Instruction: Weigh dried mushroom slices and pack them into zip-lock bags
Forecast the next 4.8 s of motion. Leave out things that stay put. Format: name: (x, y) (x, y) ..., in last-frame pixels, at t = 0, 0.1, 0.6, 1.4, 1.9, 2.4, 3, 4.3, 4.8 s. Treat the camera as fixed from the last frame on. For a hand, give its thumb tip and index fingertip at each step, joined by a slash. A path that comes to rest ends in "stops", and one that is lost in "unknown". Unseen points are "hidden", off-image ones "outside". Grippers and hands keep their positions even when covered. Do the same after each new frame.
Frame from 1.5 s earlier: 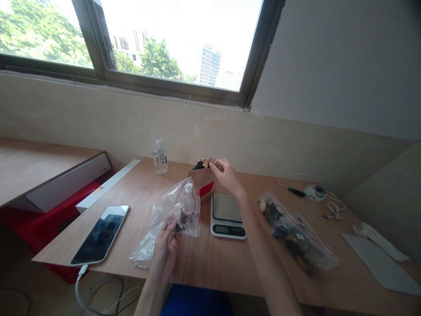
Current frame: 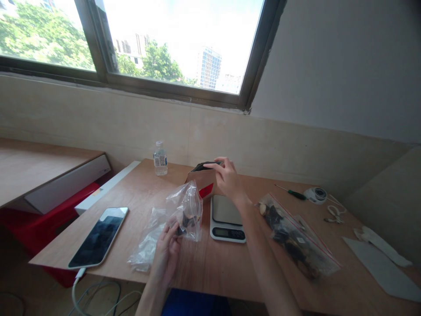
clear zip-lock bag: (184, 212) (184, 212) (185, 211) (181, 207) (179, 207) (194, 211) (198, 216) (194, 217) (185, 237)
brown dried mushroom slice: hidden hidden (191, 211) (214, 165) hidden hidden hidden hidden hidden
left hand: (176, 225)/(175, 217) (177, 225)/(175, 216) (180, 227)/(176, 212) (172, 225)/(167, 214) (171, 224)/(166, 215) (179, 227)/(175, 216) (176, 225)/(178, 217) (174, 227)/(176, 217) (183, 232)/(182, 233)
right hand: (218, 170)/(204, 166) (218, 171)/(204, 169) (197, 206)/(190, 208) (215, 167)/(213, 163) (215, 171)/(208, 167) (192, 218)/(189, 220) (189, 223)/(186, 223) (218, 187)/(211, 190) (219, 211)/(214, 209)

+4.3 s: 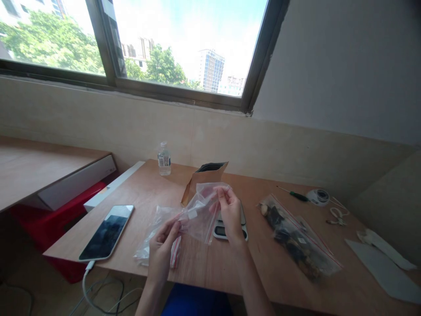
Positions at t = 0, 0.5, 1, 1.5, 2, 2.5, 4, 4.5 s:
clear zip-lock bag: (197, 213) (189, 233) (167, 234) stops
clear zip-lock bag with red seal: (307, 247) (307, 247) (307, 247) (291, 252) (228, 240) (227, 245) (216, 228) (216, 229)
left hand: (179, 223)/(181, 214) (187, 228)/(186, 230) (156, 227)/(144, 215) (174, 233)/(176, 224) (241, 251)/(247, 254) (228, 248)/(234, 260) (200, 231)/(197, 217) (205, 228)/(205, 219)
right hand: (220, 186)/(214, 189) (222, 209)/(216, 208) (315, 241)/(315, 242) (299, 244)/(295, 246) (239, 246)/(237, 251) (230, 246)/(231, 251) (223, 220)/(215, 214) (209, 228)/(207, 219)

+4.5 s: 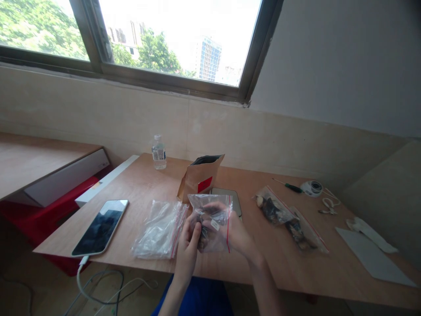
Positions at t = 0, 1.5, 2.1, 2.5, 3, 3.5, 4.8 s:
clear zip-lock bag with red seal: (210, 223) (182, 216) (191, 208) (195, 211) (184, 203) (179, 202) (190, 204)
dark dried mushroom pieces: (207, 223) (208, 162) hidden hidden hidden hidden hidden
dark dried mushroom slices: hidden hidden (183, 215) (194, 212) (203, 205) (211, 154) hidden
left hand: (200, 221)/(201, 213) (165, 220)/(168, 213) (180, 226)/(176, 207) (191, 225)/(187, 209) (181, 221)/(176, 205) (173, 220)/(168, 203) (187, 226)/(182, 212)
right hand: (204, 222)/(203, 212) (206, 163)/(201, 160) (203, 195)/(197, 198) (192, 217)/(188, 210) (205, 208)/(205, 202) (208, 155)/(208, 151) (185, 216)/(184, 214)

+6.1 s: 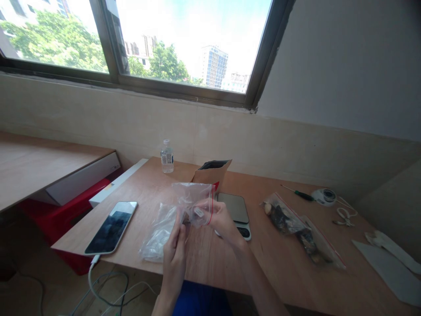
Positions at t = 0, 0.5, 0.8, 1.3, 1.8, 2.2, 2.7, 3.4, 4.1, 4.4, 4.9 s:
clear zip-lock bag with red seal: (194, 205) (176, 202) (169, 203) (169, 204) (170, 205) (179, 206) (179, 206) (179, 207) (192, 214) (193, 222) (187, 234)
golden-brown dried mushroom slices: (189, 215) (209, 181) (213, 163) (210, 164) (211, 167) (212, 167) hidden hidden hidden hidden hidden
left hand: (184, 225)/(182, 212) (171, 224)/(171, 219) (166, 223)/(166, 221) (166, 221)/(167, 220) (168, 221)/(168, 217) (174, 222)/(175, 217) (174, 222)/(176, 215) (174, 222)/(175, 214) (177, 224)/(178, 216) (180, 225)/(183, 217) (174, 222)/(174, 224)
right hand: (195, 210)/(193, 210) (219, 175)/(216, 174) (217, 154)/(215, 155) (212, 157)/(210, 160) (214, 160)/(211, 160) (220, 161)/(211, 165) (214, 161)/(211, 169) (218, 146)/(214, 154) (200, 196)/(197, 199) (195, 212)/(195, 207) (215, 237)/(212, 227)

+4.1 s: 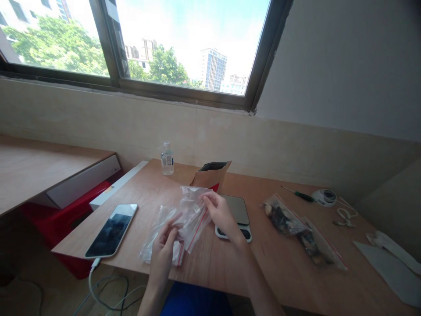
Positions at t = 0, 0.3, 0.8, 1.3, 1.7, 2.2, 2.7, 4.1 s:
clear zip-lock bag with red seal: (193, 216) (194, 224) (187, 236) (170, 233) stops
clear zip-lock bag with red seal: (282, 216) (282, 216) (282, 216) (282, 216) (285, 210) (214, 222) (203, 234) (223, 237)
left hand: (177, 226)/(178, 218) (181, 227)/(184, 220) (175, 224)/(174, 226) (164, 224)/(160, 212) (184, 234)/(187, 223) (219, 233)/(225, 239) (213, 237)/(218, 238) (210, 233)/(198, 215)
right hand: (201, 198)/(197, 201) (195, 214)/(196, 209) (216, 239)/(212, 229) (290, 214)/(292, 213) (287, 208)/(286, 211) (226, 234)/(220, 237) (215, 242)/(215, 242) (240, 228)/(233, 227)

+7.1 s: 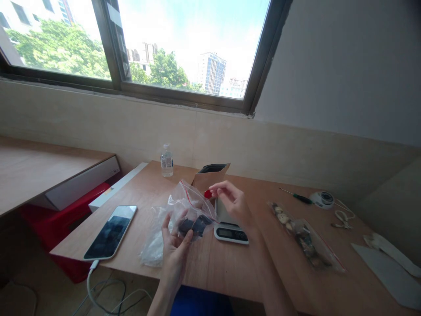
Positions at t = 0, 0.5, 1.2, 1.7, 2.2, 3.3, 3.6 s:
clear zip-lock bag with red seal: (194, 212) (194, 215) (197, 210) (194, 211) (177, 207) (181, 209) (181, 209)
large black dried mushroom slices: (194, 226) (191, 227) (198, 219) (207, 211) (226, 162) (217, 161) (220, 162)
left hand: (189, 228)/(170, 211) (189, 230)/(173, 211) (189, 228)/(188, 214) (185, 226)/(184, 213) (168, 221)/(166, 211) (171, 222)/(169, 211) (171, 222)/(170, 211)
right hand: (217, 190)/(210, 191) (204, 229)/(199, 222) (193, 223)/(187, 217) (201, 214)/(197, 210) (225, 161)/(223, 156) (210, 160)/(209, 157) (213, 160)/(210, 160)

